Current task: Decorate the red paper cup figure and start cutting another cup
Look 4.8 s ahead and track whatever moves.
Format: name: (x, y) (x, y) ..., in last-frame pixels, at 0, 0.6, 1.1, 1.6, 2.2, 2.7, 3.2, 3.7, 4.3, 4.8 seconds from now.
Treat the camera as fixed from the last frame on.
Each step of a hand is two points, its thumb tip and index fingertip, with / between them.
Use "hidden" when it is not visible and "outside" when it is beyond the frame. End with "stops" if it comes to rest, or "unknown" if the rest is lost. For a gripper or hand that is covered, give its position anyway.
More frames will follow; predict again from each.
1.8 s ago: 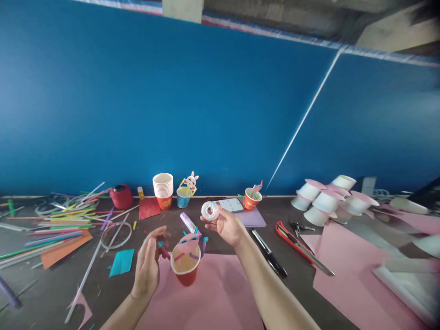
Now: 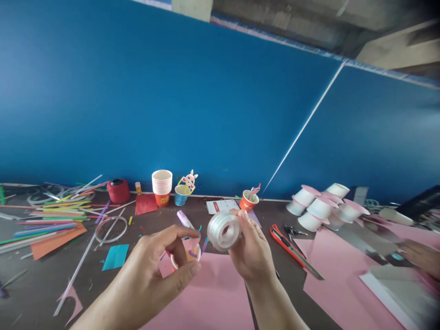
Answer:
clear tape roll: (223, 231) (207, 235) (199, 234) (198, 239) (194, 235) (207, 240) (201, 230) (196, 234) (199, 233) (200, 237)
left hand: (190, 266)/(198, 233) (201, 250)/(202, 238) (201, 253)/(196, 241) (201, 257)/(197, 251) (195, 248)/(194, 244) (201, 254)/(206, 250) (195, 233)/(199, 231) (189, 227)/(193, 232) (195, 240)/(200, 243) (197, 237)/(200, 241)
right hand: (240, 209)/(230, 218) (221, 214)/(211, 224) (210, 248)/(209, 220) (211, 258)/(205, 235) (211, 255)/(200, 253) (199, 261)/(202, 215) (202, 240)/(197, 209) (207, 238)/(185, 222) (202, 239)/(197, 212) (209, 243)/(191, 223)

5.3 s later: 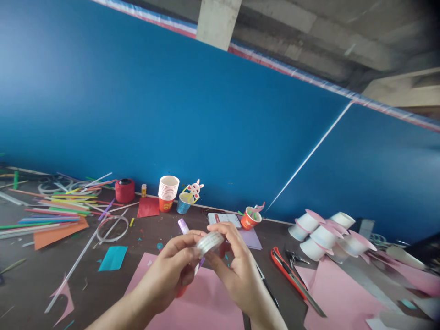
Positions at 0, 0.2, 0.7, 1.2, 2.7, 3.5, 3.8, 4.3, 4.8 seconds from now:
left hand: (198, 248)/(203, 240) (198, 245)/(202, 242) (205, 246)/(208, 242) (204, 255)/(206, 242) (198, 233)/(204, 227) (200, 240)/(204, 228) (204, 243)/(208, 232) (210, 256)/(207, 222) (212, 252)/(207, 227)
right hand: (211, 248)/(210, 231) (209, 251)/(206, 232) (208, 249)/(214, 247) (213, 260)/(209, 249) (211, 251)/(209, 246) (211, 265)/(207, 258) (214, 260)/(217, 251) (215, 245)/(215, 232) (215, 250)/(214, 243)

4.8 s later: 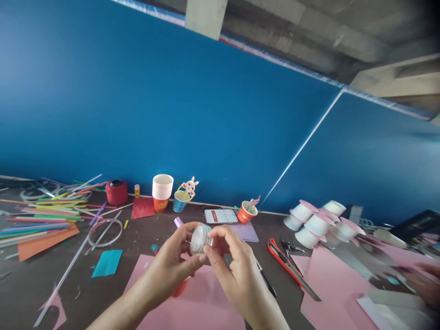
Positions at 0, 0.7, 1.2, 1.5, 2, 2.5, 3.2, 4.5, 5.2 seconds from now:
clear tape roll: (201, 239) (202, 241) (193, 244) (191, 243) (191, 241) (190, 240) (194, 245) (202, 235) (198, 244)
left hand: (207, 250)/(202, 225) (200, 239)/(202, 246) (192, 232)/(199, 239) (192, 233)/(191, 245) (188, 232)/(195, 234) (191, 230)/(195, 237) (196, 243)/(189, 242) (198, 246)/(195, 239) (209, 258)/(193, 251)
right hand: (211, 247)/(209, 240) (216, 242)/(220, 250) (202, 256)/(202, 241) (200, 256)/(198, 259) (203, 258)/(200, 244) (201, 261)/(199, 243) (198, 259)/(202, 231) (213, 240)/(214, 230) (211, 248)/(205, 233)

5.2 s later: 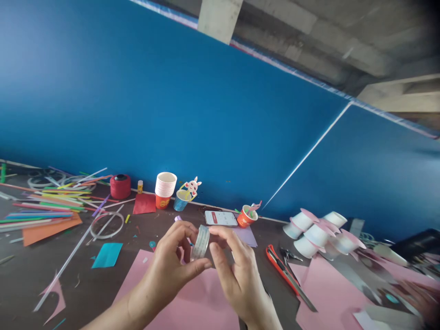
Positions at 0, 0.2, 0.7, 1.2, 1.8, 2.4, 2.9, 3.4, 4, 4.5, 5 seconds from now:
left hand: (211, 257)/(196, 249) (211, 260)/(196, 250) (206, 255)/(206, 238) (209, 255)/(200, 248) (205, 255)/(199, 249) (204, 250)/(206, 237) (207, 252)/(203, 246) (204, 250)/(203, 243) (203, 249)/(202, 243) (212, 251)/(212, 248) (196, 238)/(207, 241)
right hand: (214, 247)/(209, 232) (209, 253)/(208, 237) (219, 238)/(217, 234) (214, 244)/(212, 239) (213, 250)/(210, 244) (223, 232)/(217, 228) (212, 245)/(213, 234) (219, 241)/(218, 236) (212, 252)/(209, 237) (211, 249)/(216, 228) (212, 236)/(209, 226)

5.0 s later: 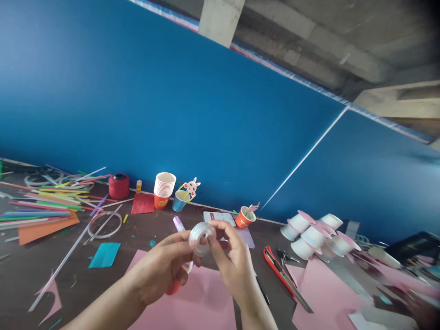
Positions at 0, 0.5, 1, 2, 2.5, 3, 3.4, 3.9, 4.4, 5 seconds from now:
clear tape roll: (202, 238) (200, 249) (204, 243) (202, 236) stops
left hand: (195, 238)/(206, 242) (191, 248)/(207, 253) (194, 249)/(209, 244) (195, 240)/(201, 246) (194, 239)/(199, 247) (194, 240)/(200, 247) (194, 238)/(200, 248) (194, 242)/(202, 247) (195, 244)/(199, 252) (192, 241)/(201, 251)
right hand: (211, 237)/(209, 226) (207, 246)/(199, 240) (214, 234)/(212, 226) (211, 231)/(209, 220) (210, 232)/(209, 220) (210, 232)/(208, 220) (208, 234)/(208, 222) (208, 233)/(209, 220) (210, 238)/(210, 224) (208, 233)/(208, 221)

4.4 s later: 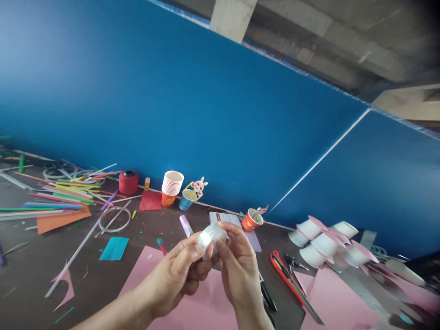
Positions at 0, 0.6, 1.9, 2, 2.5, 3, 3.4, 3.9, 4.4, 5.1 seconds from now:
clear tape roll: (212, 240) (211, 238) (210, 234) (209, 233) (208, 235) (210, 233) (211, 233) (217, 231) (215, 234) (219, 231)
left hand: (206, 244)/(209, 252) (202, 240)/(211, 251) (202, 234)/(209, 248) (203, 236)/(210, 246) (201, 232)/(206, 248) (201, 231)/(206, 246) (203, 231)/(210, 245) (204, 229)/(200, 227) (205, 227)/(199, 235) (196, 221)/(196, 211)
right hand: (220, 238)/(220, 225) (218, 234)/(217, 221) (218, 232)/(216, 220) (219, 231)/(217, 219) (217, 234)/(217, 221) (217, 232)/(217, 221) (220, 237)/(216, 216) (216, 244)/(221, 235) (212, 249)/(214, 242) (216, 234)/(217, 230)

